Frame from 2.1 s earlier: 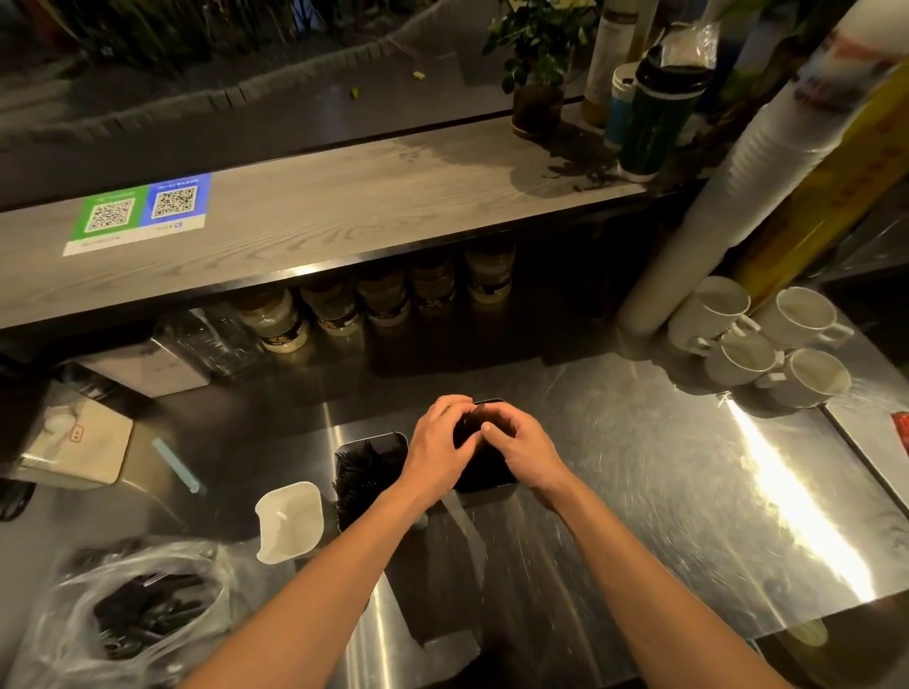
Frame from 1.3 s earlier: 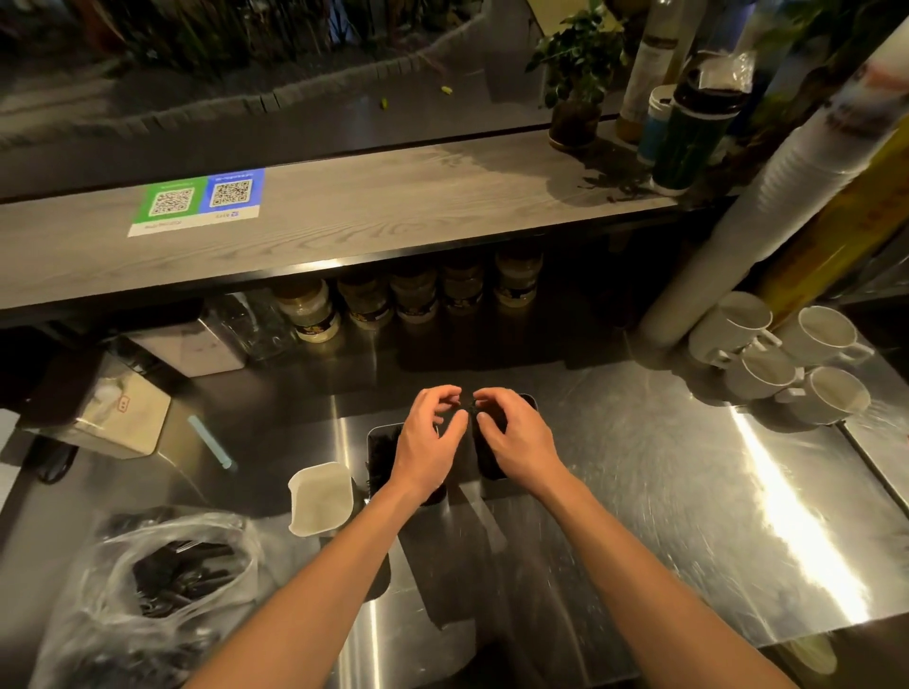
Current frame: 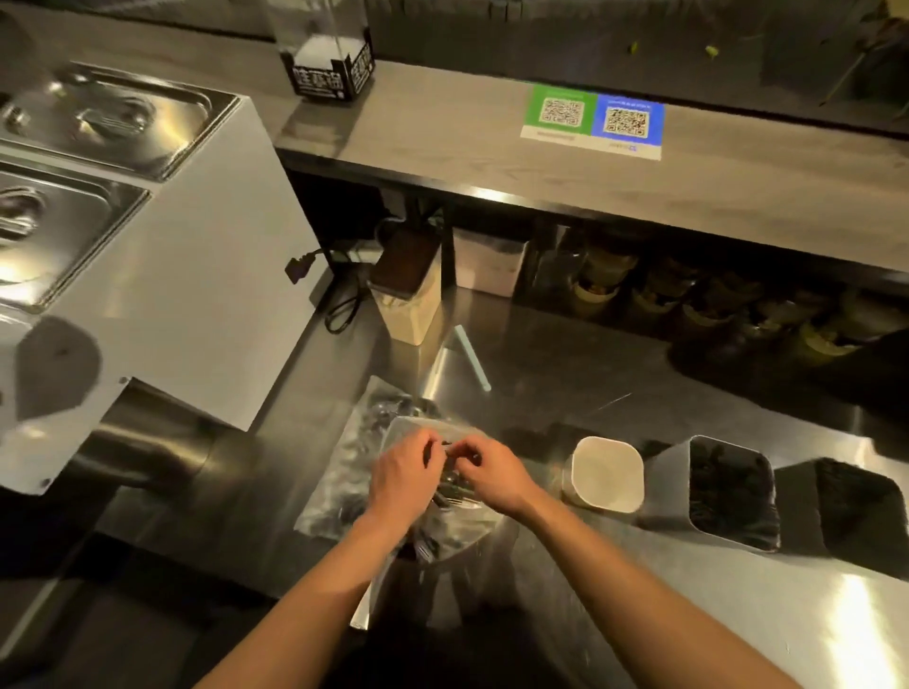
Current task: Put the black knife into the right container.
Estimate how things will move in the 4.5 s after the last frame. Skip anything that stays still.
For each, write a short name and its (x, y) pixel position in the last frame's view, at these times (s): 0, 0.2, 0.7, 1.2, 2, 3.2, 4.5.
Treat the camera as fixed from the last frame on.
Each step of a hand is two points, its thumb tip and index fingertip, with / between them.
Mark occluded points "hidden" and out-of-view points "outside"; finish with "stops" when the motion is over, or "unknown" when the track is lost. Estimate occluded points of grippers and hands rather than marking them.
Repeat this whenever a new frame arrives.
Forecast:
left hand: (436, 443)/(438, 444) (408, 466)/(405, 470) (378, 463)/(391, 438) (379, 475)/(384, 440) (383, 481)/(397, 467) (383, 475)/(393, 432) (389, 461)/(390, 419)
right hand: (460, 463)/(444, 461) (438, 481)/(426, 453) (401, 466)/(401, 447) (388, 455)/(408, 418) (420, 469)/(424, 440) (416, 469)/(429, 448) (452, 475)/(452, 462)

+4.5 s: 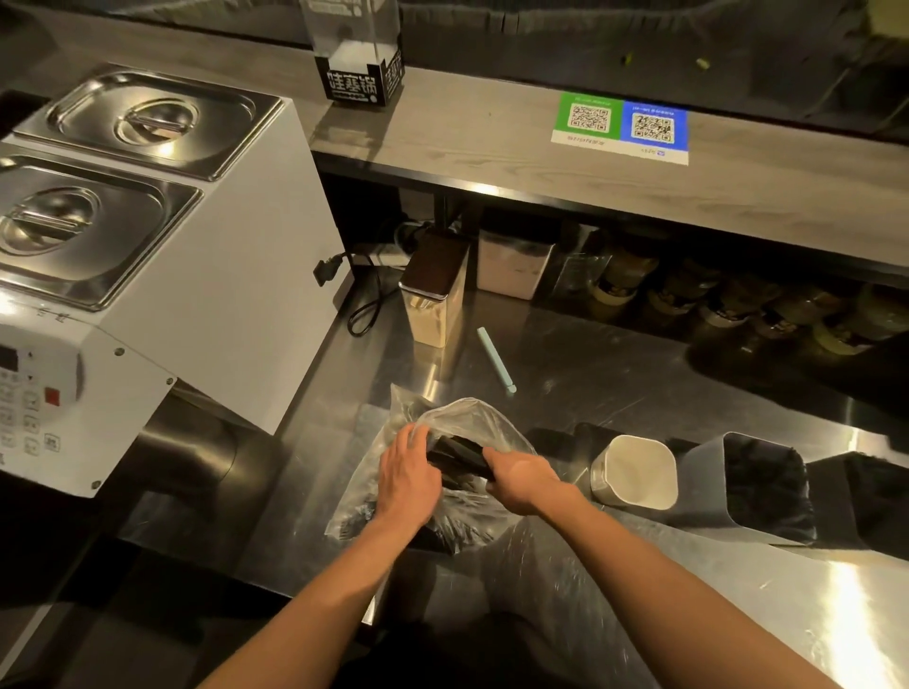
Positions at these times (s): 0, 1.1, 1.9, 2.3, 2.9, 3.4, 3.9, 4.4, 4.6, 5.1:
bunch of black plastic forks: (466, 455) (514, 409) (560, 396) (669, 436) (823, 462) (902, 470) outside outside outside outside
bunch of black plastic knives: (463, 457) (506, 402) (546, 389) (646, 436) (746, 454) (779, 462) (816, 449) (808, 445) (823, 443) (873, 467)
left hand: (425, 461)/(424, 419) (535, 376)/(554, 405) (577, 372)/(575, 399) (667, 439)/(668, 436) (799, 438)/(781, 459) (813, 431)/(813, 461) (860, 423)/(832, 459) (846, 413)/(829, 445) (859, 431)/(853, 442) outside/(906, 480)
right hand: (488, 475)/(487, 461) (505, 448)/(503, 421) (591, 398)/(563, 418) (673, 381)/(677, 375) (820, 400)/(805, 407) (898, 416)/(868, 412) outside/(882, 411) outside (904, 410)/(898, 404) outside

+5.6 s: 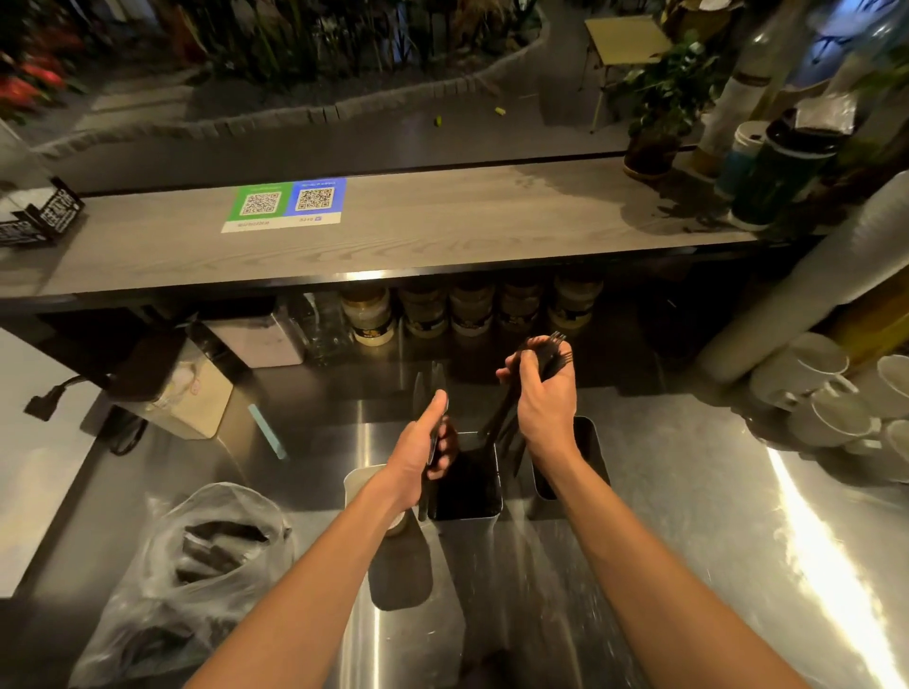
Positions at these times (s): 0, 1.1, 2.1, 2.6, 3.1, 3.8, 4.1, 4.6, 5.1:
bunch of black plastic forks: (523, 386) (459, 459) (455, 473) stops
bunch of black plastic knives: (429, 433) (413, 452) (417, 455) (409, 461) (341, 487) (182, 548) (205, 535) (349, 483) (533, 414)
left hand: (453, 391)/(440, 436) (429, 429)/(429, 450) (447, 441)/(445, 446) (425, 444)/(431, 464) (350, 454)/(364, 479) (173, 510)/(179, 539) (202, 504)/(200, 529) (359, 489)/(351, 495) (525, 417)/(540, 427)
right hand: (526, 351)/(525, 343) (438, 444)/(445, 448) (453, 431)/(447, 422) (447, 457)/(440, 441) (366, 440)/(364, 439) (209, 524)/(214, 518) (211, 494)/(209, 501) (316, 453)/(323, 458) (522, 384)/(525, 403)

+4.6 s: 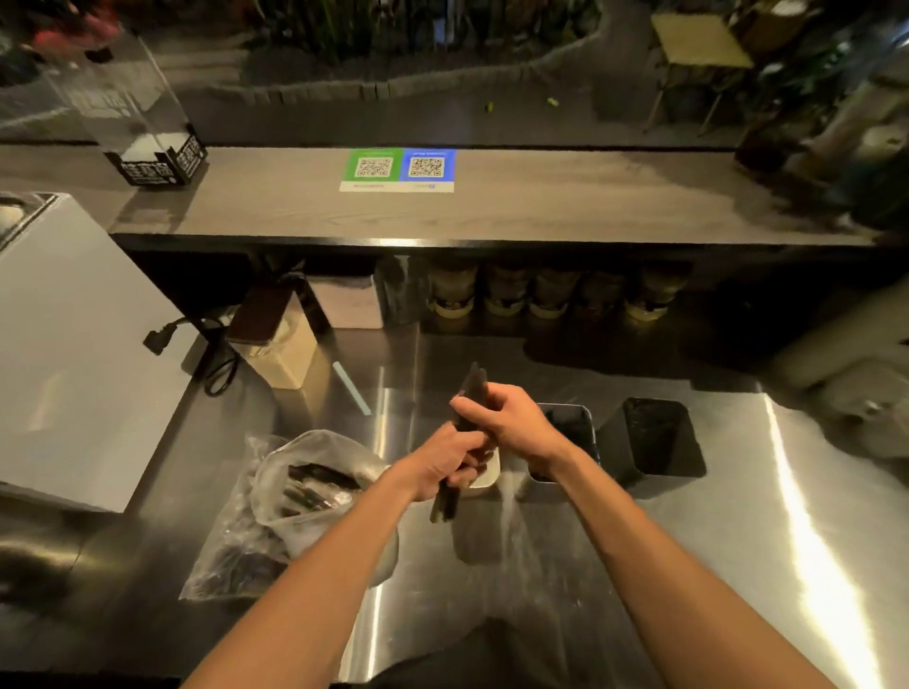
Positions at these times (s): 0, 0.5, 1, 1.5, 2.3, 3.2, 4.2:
clear plastic bag of cutlery: (284, 519) (284, 519) (284, 519) (284, 519) (284, 519) (296, 516) (303, 501)
bunch of black plastic knives: (460, 438) (640, 392) (665, 412) (643, 429) (658, 434) (658, 434) hidden
left hand: (482, 441)/(481, 445) (650, 390)/(659, 401) (663, 410)/(664, 395) (643, 419)/(648, 401) (502, 408)/(508, 389) (298, 488)/(307, 476) (277, 462)/(283, 441)
right hand: (457, 401)/(457, 408) (655, 358)/(652, 376) (680, 382)/(682, 392) (649, 420)/(652, 409) (531, 393)/(525, 388) (324, 487)/(309, 492) (301, 459)/(304, 441)

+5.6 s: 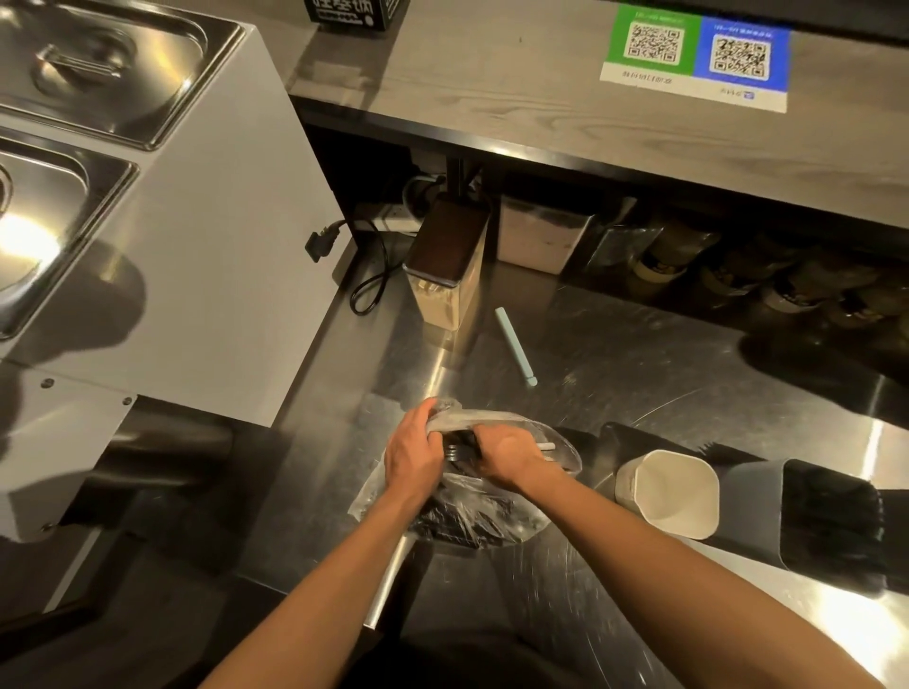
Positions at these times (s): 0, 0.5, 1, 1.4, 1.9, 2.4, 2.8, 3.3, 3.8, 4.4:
bunch of black plastic knives and forks: (469, 449) (489, 455) (495, 455) (494, 458) (505, 447) (514, 446) (516, 440) (520, 414) (533, 454) (520, 472)
left hand: (431, 427)/(437, 396) (428, 431)/(438, 404) (425, 425)/(438, 408) (421, 428)/(434, 418) (431, 436)/(444, 417) (449, 453)/(457, 431) (470, 458)/(468, 460) (468, 505)/(459, 497) (470, 507)/(475, 470) (482, 494)/(487, 471)
right hand: (463, 453)/(474, 437) (490, 466)/(493, 453) (497, 455)/(492, 450) (501, 473)/(496, 472) (496, 466)/(500, 464) (512, 455)/(515, 452) (511, 452)/(516, 453) (487, 400)/(501, 411) (510, 439)/(510, 453) (518, 482)/(527, 468)

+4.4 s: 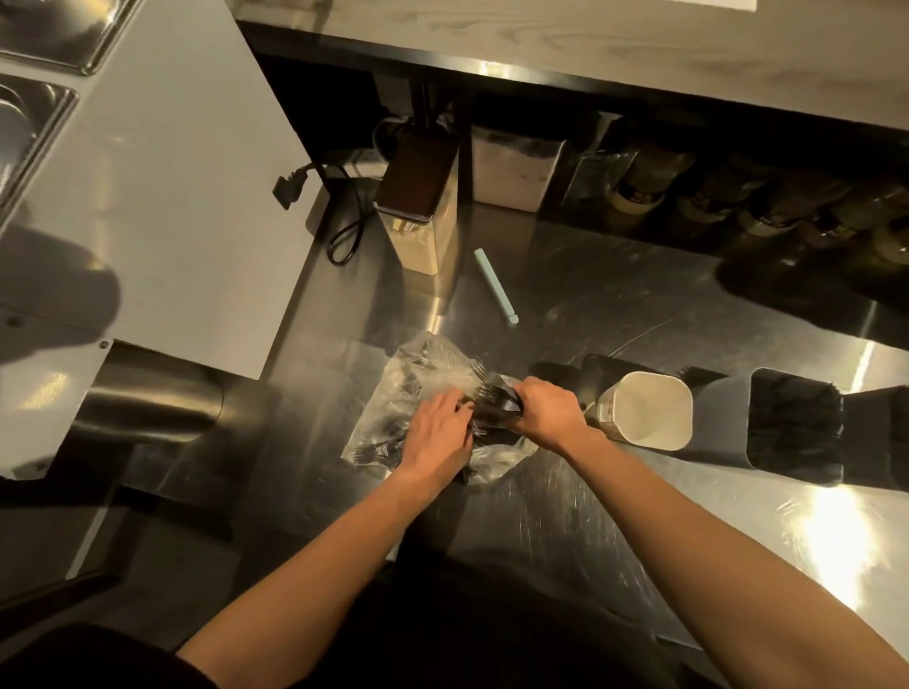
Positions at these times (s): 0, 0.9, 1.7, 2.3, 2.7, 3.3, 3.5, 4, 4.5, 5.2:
bunch of black plastic knives and forks: (504, 405) (455, 391) (443, 405) (445, 407) (456, 402) (473, 399) (482, 393) (547, 394) (707, 457) outside
left hand: (468, 426)/(472, 405) (427, 416)/(424, 424) (419, 432)/(413, 414) (425, 437)/(407, 405) (410, 420)/(405, 394) (419, 415)/(418, 396) (432, 390)/(443, 387) (565, 375)/(576, 378) (813, 495)/(720, 436) outside
right hand: (502, 414)/(511, 401) (457, 413)/(451, 397) (433, 429)/(448, 401) (441, 430)/(447, 416) (450, 424)/(459, 411) (447, 396)/(455, 409) (455, 369)/(454, 398) (516, 354)/(515, 374) (669, 409)/(653, 438) outside

